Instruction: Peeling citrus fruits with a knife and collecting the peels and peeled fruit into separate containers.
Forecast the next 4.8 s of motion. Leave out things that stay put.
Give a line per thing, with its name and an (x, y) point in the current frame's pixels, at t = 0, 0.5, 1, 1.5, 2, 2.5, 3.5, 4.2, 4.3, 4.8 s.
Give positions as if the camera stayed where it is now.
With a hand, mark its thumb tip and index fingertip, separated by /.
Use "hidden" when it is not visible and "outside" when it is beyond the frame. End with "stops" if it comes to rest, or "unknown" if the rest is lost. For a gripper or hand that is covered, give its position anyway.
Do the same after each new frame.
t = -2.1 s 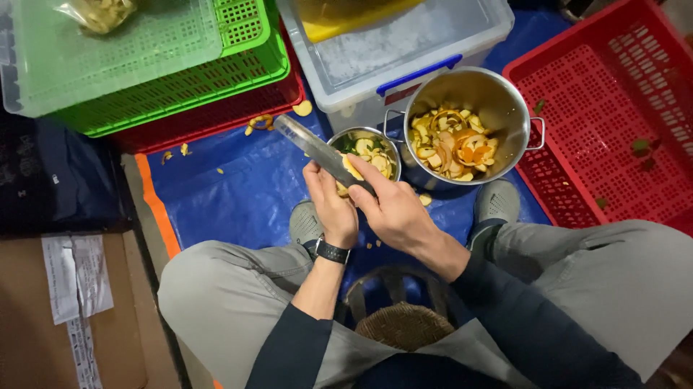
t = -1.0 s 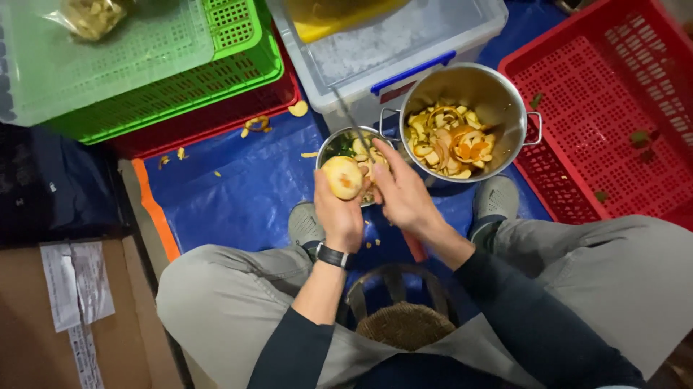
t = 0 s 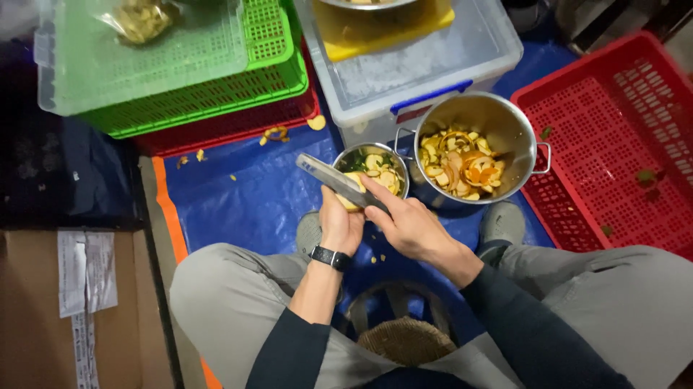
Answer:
knife with red handle: (363, 197) (371, 189) (396, 190) (386, 174) (402, 128) (463, 95) (471, 101) (494, 172) (505, 181) (527, 165)
peeled citrus fruit: (352, 191) (366, 203) (363, 194) (365, 188) (373, 165) outside stops
left hand: (328, 180)/(349, 179) (352, 179)/(370, 193) (348, 171)/(369, 187) (350, 165)/(363, 178) (367, 140)/(371, 151) outside (398, 118)/(389, 114) (391, 195)/(365, 182) (393, 194)/(368, 182) (390, 215)/(369, 207)
right hand: (370, 207)/(360, 176) (378, 202)/(367, 182) (384, 170)/(375, 169) (377, 172)/(374, 163) (398, 145)/(400, 117) (462, 107)/(460, 80) (460, 134)/(484, 97) (490, 190)/(491, 201) (501, 185)/(504, 196) (507, 189)/(527, 186)

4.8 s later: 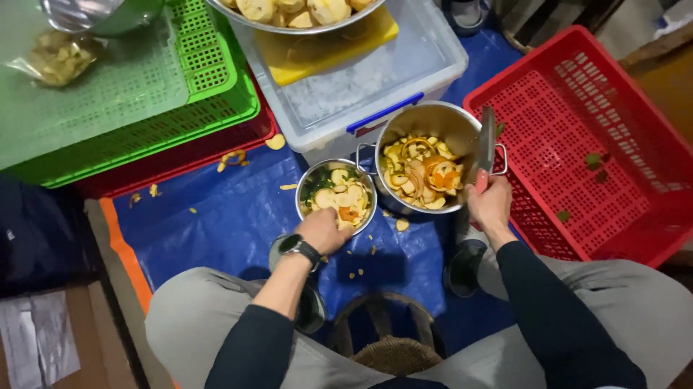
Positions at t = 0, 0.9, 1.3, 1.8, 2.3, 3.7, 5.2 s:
knife with red handle: (484, 162) (484, 165) (484, 165) (484, 165) (481, 166) (618, 124) (472, 26)
small steel bowl of scraps: (336, 198) (331, 203) (327, 214) (384, 249) stops
large steel pot with two handles: (431, 158) (431, 158) (431, 158) (431, 158) (429, 157) (457, 173) hidden
left hand: (358, 230)/(337, 224) (318, 233)/(311, 234) (324, 244)/(307, 244) (352, 259)/(338, 249) (358, 146)/(353, 142) (364, 239)/(333, 231) unknown

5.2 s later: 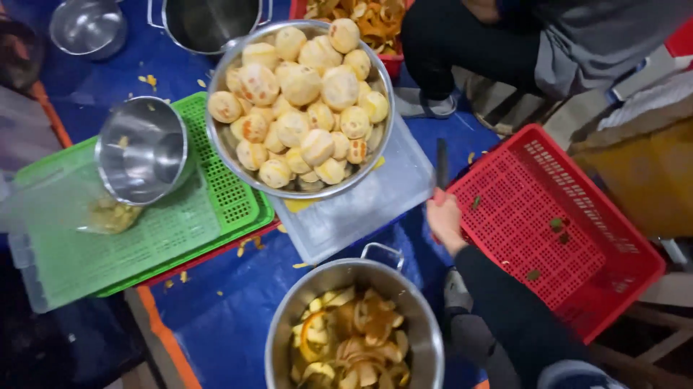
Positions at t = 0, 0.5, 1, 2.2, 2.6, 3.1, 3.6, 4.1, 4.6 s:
knife with red handle: (441, 184) (407, 166) (407, 166) hidden hidden hidden hidden hidden hidden
large steel pot with two handles: hidden hidden (399, 338) hidden outside outside outside (175, 51) (455, 6)
right hand: (430, 201)/(433, 206) (401, 180)/(412, 198) outside/(588, 354) unknown

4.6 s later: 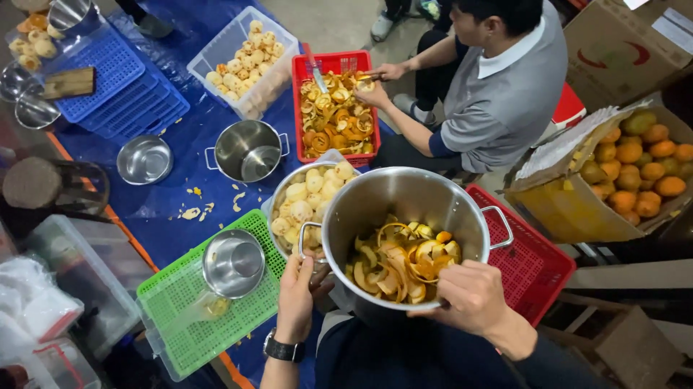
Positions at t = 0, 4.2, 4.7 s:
large steel pot with two handles: (405, 240) (316, 78) (287, 64)
right hand: (407, 315)/(447, 302) (358, 80)/(353, 82) (323, 38)/(325, 62)

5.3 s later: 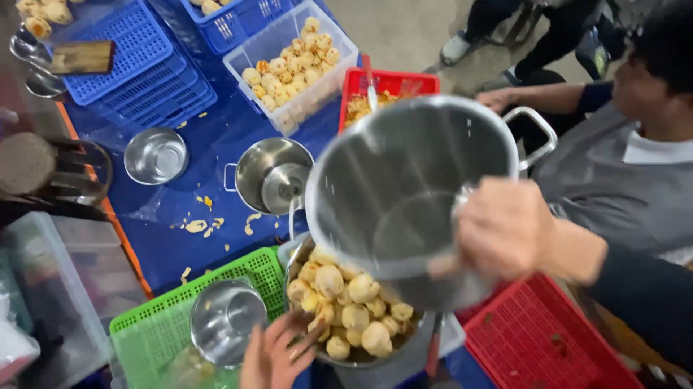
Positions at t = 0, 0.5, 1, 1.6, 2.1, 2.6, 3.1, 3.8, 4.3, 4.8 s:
large steel pot with two handles: (412, 200) (536, 336) outside outside outside hidden hidden outside outside hidden
left hand: (259, 323)/(300, 312) outside outside outside outside unknown
right hand: (450, 251)/(485, 245) outside outside unknown

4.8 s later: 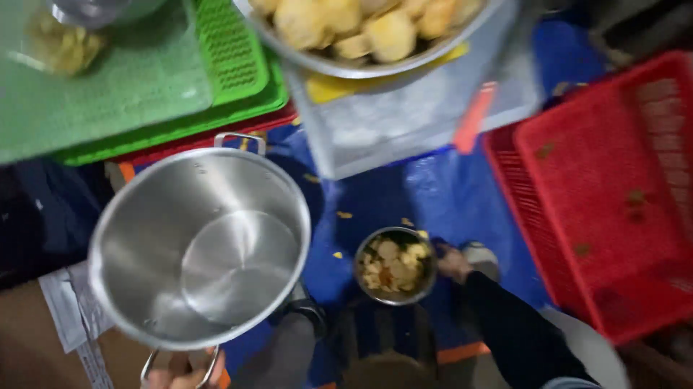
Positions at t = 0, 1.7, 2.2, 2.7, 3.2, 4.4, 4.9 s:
small steel bowl of scraps: (395, 266) (246, 223) (246, 223) hidden hidden hidden hidden
large steel pot with two handles: hidden (521, 376) hidden outside hidden hidden hidden
right hand: (433, 263)/(434, 249) outside outside outside outside unknown

